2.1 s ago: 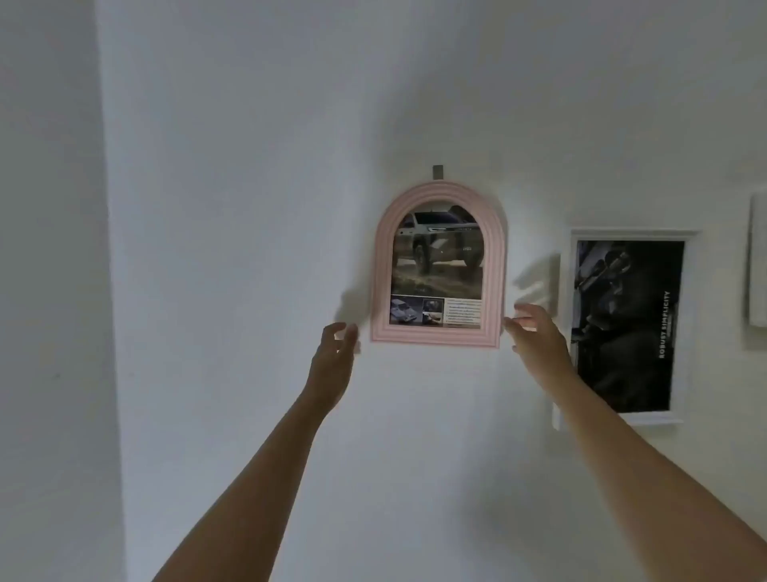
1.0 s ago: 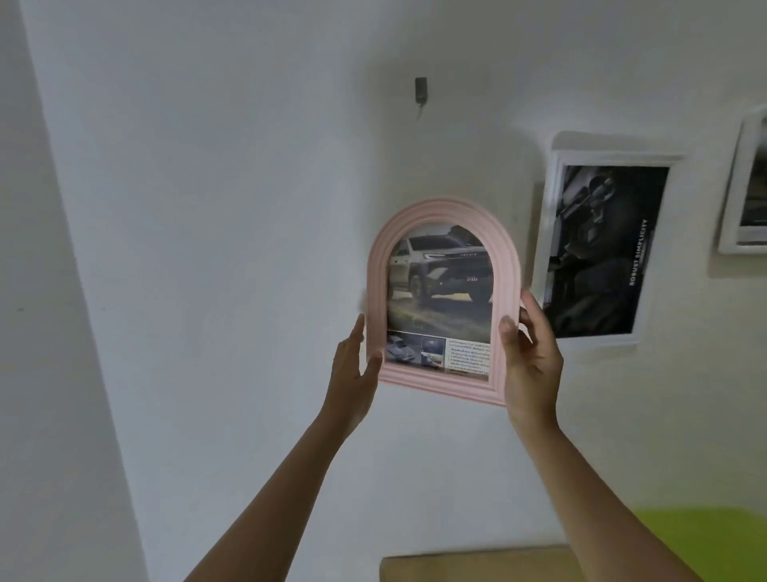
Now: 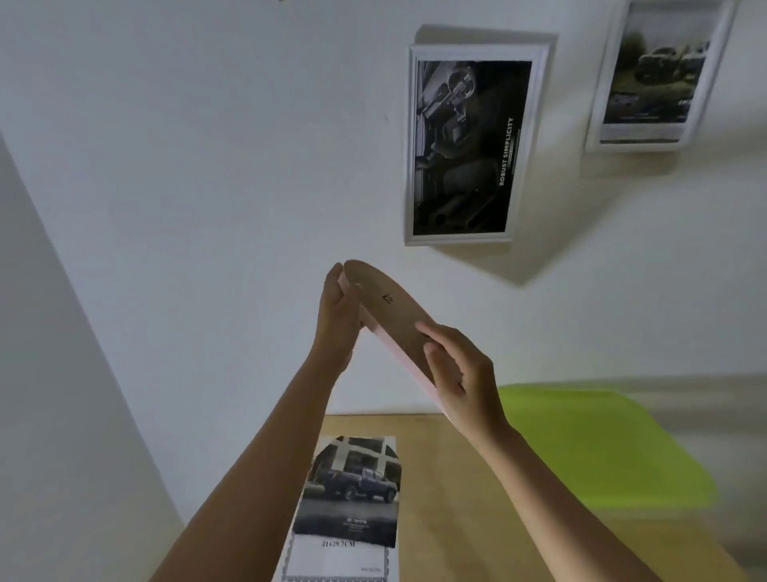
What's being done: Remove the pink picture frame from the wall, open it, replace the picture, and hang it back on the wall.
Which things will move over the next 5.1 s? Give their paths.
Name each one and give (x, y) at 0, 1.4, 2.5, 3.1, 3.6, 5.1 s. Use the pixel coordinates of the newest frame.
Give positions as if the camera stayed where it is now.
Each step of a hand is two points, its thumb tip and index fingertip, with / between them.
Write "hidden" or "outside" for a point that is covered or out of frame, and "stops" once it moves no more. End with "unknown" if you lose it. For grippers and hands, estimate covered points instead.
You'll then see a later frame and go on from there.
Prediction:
pink arched picture frame: (391, 338) (469, 571) (463, 574) (465, 576) (467, 572) (447, 579)
brown arched backing board: (397, 319) (471, 564) (464, 575) (467, 571) (470, 560) outside
left hand: (355, 283)/(367, 271) (420, 557)/(400, 528) outside/(403, 577) outside/(404, 578) outside/(403, 577) outside
right hand: (430, 344)/(421, 321) (520, 552)/(515, 529) (451, 505)/(447, 491) (445, 487)/(447, 483) (458, 488)/(451, 470) outside

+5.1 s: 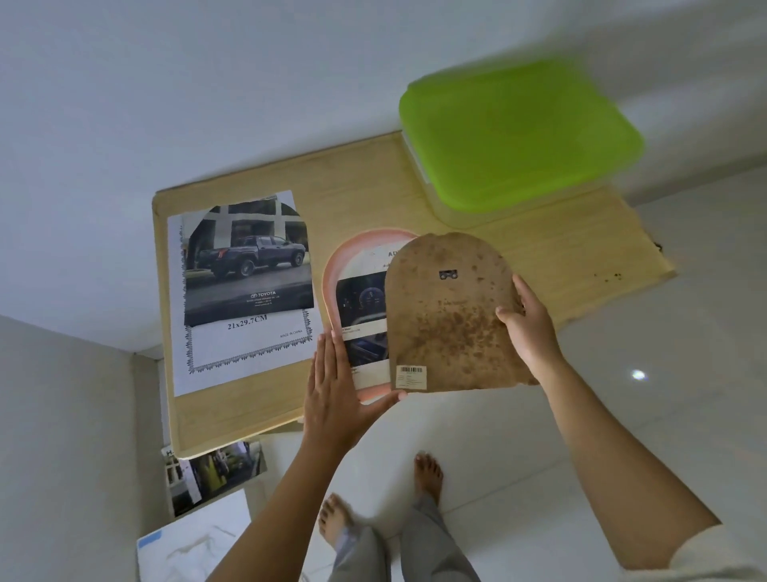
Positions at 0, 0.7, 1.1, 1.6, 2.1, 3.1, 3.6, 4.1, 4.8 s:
pink arched picture frame: (378, 312) (392, 312) (395, 310) (392, 310) (394, 310) (404, 302) stops
brown arched backing board: (455, 316) (517, 318) (543, 309) (528, 298) (517, 291) stops
arched print of silver truck with dashboard photos on reverse: (364, 314) (364, 314) (364, 314) (364, 314) (424, 314) (424, 312) (535, 269) (628, 262) (590, 260)
left hand: (404, 391)/(337, 332) (402, 386)/(338, 333) (402, 385)/(341, 333) (402, 385)/(340, 333) (403, 387)/(338, 328) (383, 348)/(349, 314) (472, 305)/(440, 260) (594, 289)/(563, 246) (603, 276)/(567, 253)
right hand: (499, 306)/(514, 272) (493, 303)/(502, 272) (508, 307)/(512, 274) (489, 292)/(491, 264) (453, 295)/(461, 274) (470, 294)/(469, 267) (568, 265)/(568, 236) (672, 243)/(665, 220) (640, 246)/(636, 224)

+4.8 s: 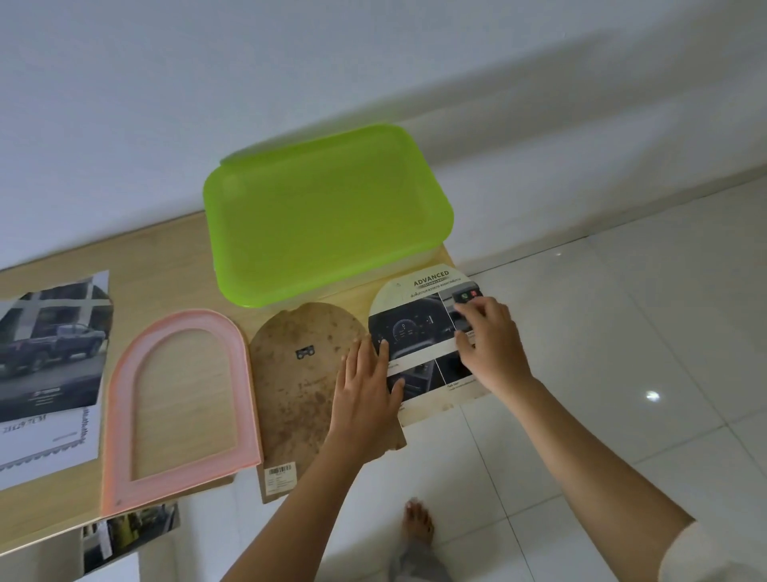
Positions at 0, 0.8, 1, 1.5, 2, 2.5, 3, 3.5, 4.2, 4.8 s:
arched print of silver truck with dashboard photos on reverse: (429, 340) (471, 328) stops
arched print of dark Toyota pickup: (48, 354) (48, 354) (48, 354) (48, 354) (38, 357) outside outside outside (181, 396) (206, 400)
left hand: (400, 374)/(378, 342) (247, 346)/(250, 315) (99, 351)/(101, 321) outside outside outside outside outside (92, 423)/(86, 381) (134, 427)/(105, 393)
right hand: (460, 333)/(459, 307) (363, 290)/(358, 262) (200, 289)/(195, 265) (78, 335)/(92, 300) (67, 323)/(78, 290) outside outside outside/(10, 334) (195, 383)/(203, 340) (217, 404)/(230, 355)

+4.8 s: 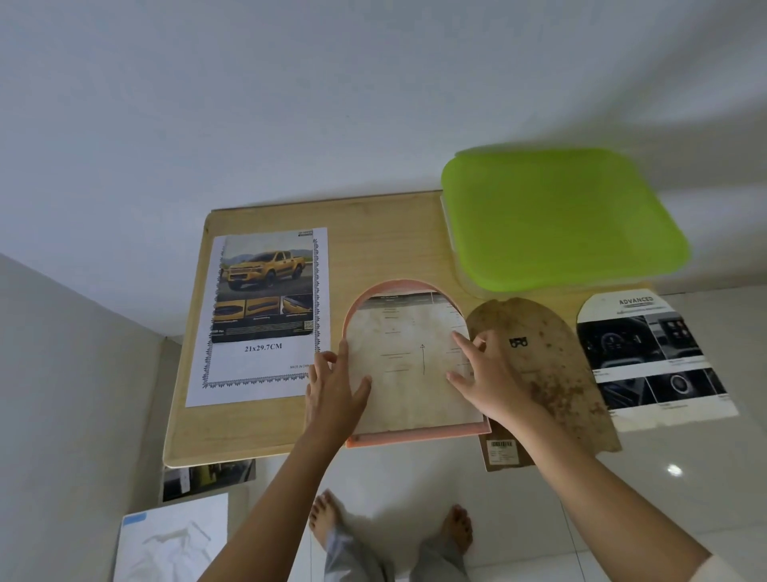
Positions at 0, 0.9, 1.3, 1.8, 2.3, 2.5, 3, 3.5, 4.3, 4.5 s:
brown arched backing board: (539, 382) (539, 382) (539, 382) (529, 381) (537, 388) (555, 390) (512, 397) (397, 367) (402, 366) (397, 361)
arched print of dark Toyota pickup: (411, 364) (382, 364) (382, 364) (382, 364) (382, 364) (382, 364) (382, 364) hidden hidden hidden
left hand: (369, 372)/(341, 336) (504, 385)/(487, 350) (541, 422)/(517, 386) (545, 418)/(519, 380) (543, 425)/(524, 384) (555, 434)/(539, 389) (490, 404)/(442, 342) (370, 376)/(325, 329) (373, 377)/(331, 337) (367, 373)/(323, 336)
right hand: (445, 369)/(455, 328) (539, 343)/(547, 315) (543, 337)/(549, 305) (542, 336)/(550, 308) (576, 335)/(569, 310) (603, 340)/(595, 317) (564, 341)/(560, 320) (438, 333)/(445, 313) (431, 339)/(453, 308) (424, 336)/(444, 302)

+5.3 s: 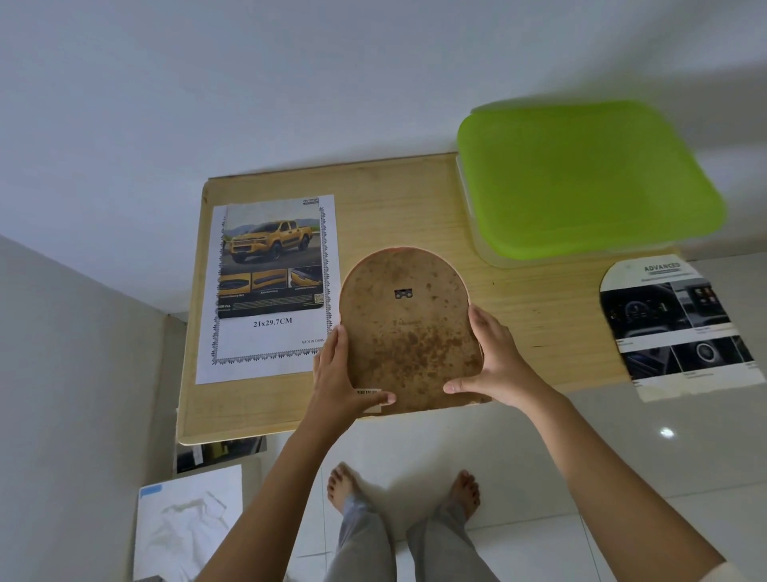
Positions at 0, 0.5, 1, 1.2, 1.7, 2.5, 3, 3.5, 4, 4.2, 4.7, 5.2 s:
pink arched picture frame: (407, 334) (405, 324) (405, 322) (405, 326) (405, 326) (405, 326) (411, 327) (399, 298) (373, 243) (387, 238) (231, 180) hidden
brown arched backing board: (407, 334) (405, 323) (405, 323) (405, 324) (405, 325) (405, 327) (411, 328) (399, 299) hidden hidden hidden hidden
arched print of dark Toyota pickup: hidden hidden hidden hidden hidden hidden hidden hidden hidden (374, 212) (247, 177) outside
left hand: (396, 393)/(339, 321) (391, 381)/(338, 314) (377, 360)/(341, 313) (374, 317)/(358, 283) (396, 320)/(377, 290) (398, 347)/(370, 311) (401, 350)/(370, 308) (400, 281)/(374, 240) (356, 184)/(285, 129) (309, 213)/(278, 176) (3, 101)/outside unknown
right hand: (441, 388)/(469, 302) (435, 371)/(466, 294) (423, 363)/(464, 297) (420, 310)/(439, 268) (410, 312)/(423, 274) (418, 363)/(454, 298) (440, 342)/(465, 308) (462, 289)/(464, 256) (403, 280)/(391, 230) (391, 290)/(370, 258) (304, 146)/(298, 106) unknown

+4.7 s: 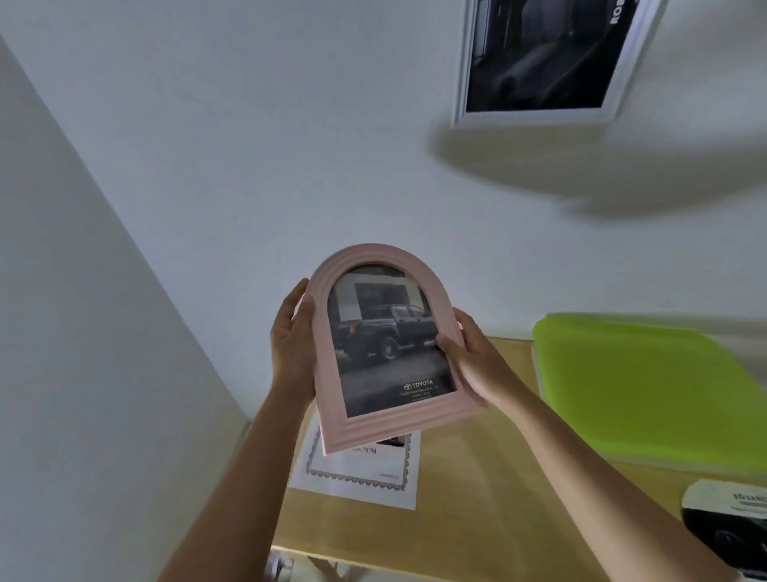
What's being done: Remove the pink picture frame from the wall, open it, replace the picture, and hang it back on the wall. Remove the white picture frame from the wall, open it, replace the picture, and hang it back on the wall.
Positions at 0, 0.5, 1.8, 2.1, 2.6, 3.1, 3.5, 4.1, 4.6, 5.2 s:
pink arched picture frame: (387, 343) (319, 67) outside outside outside outside outside outside outside outside
arched print of dark Toyota pickup: (388, 340) (297, 50) outside outside outside outside outside outside outside outside
left hand: (310, 295)/(310, 280) (235, 55)/(228, 10) outside outside outside outside outside outside outside outside
right hand: (436, 333)/(436, 310) (383, 84)/(414, 38) outside outside outside outside outside outside outside outside

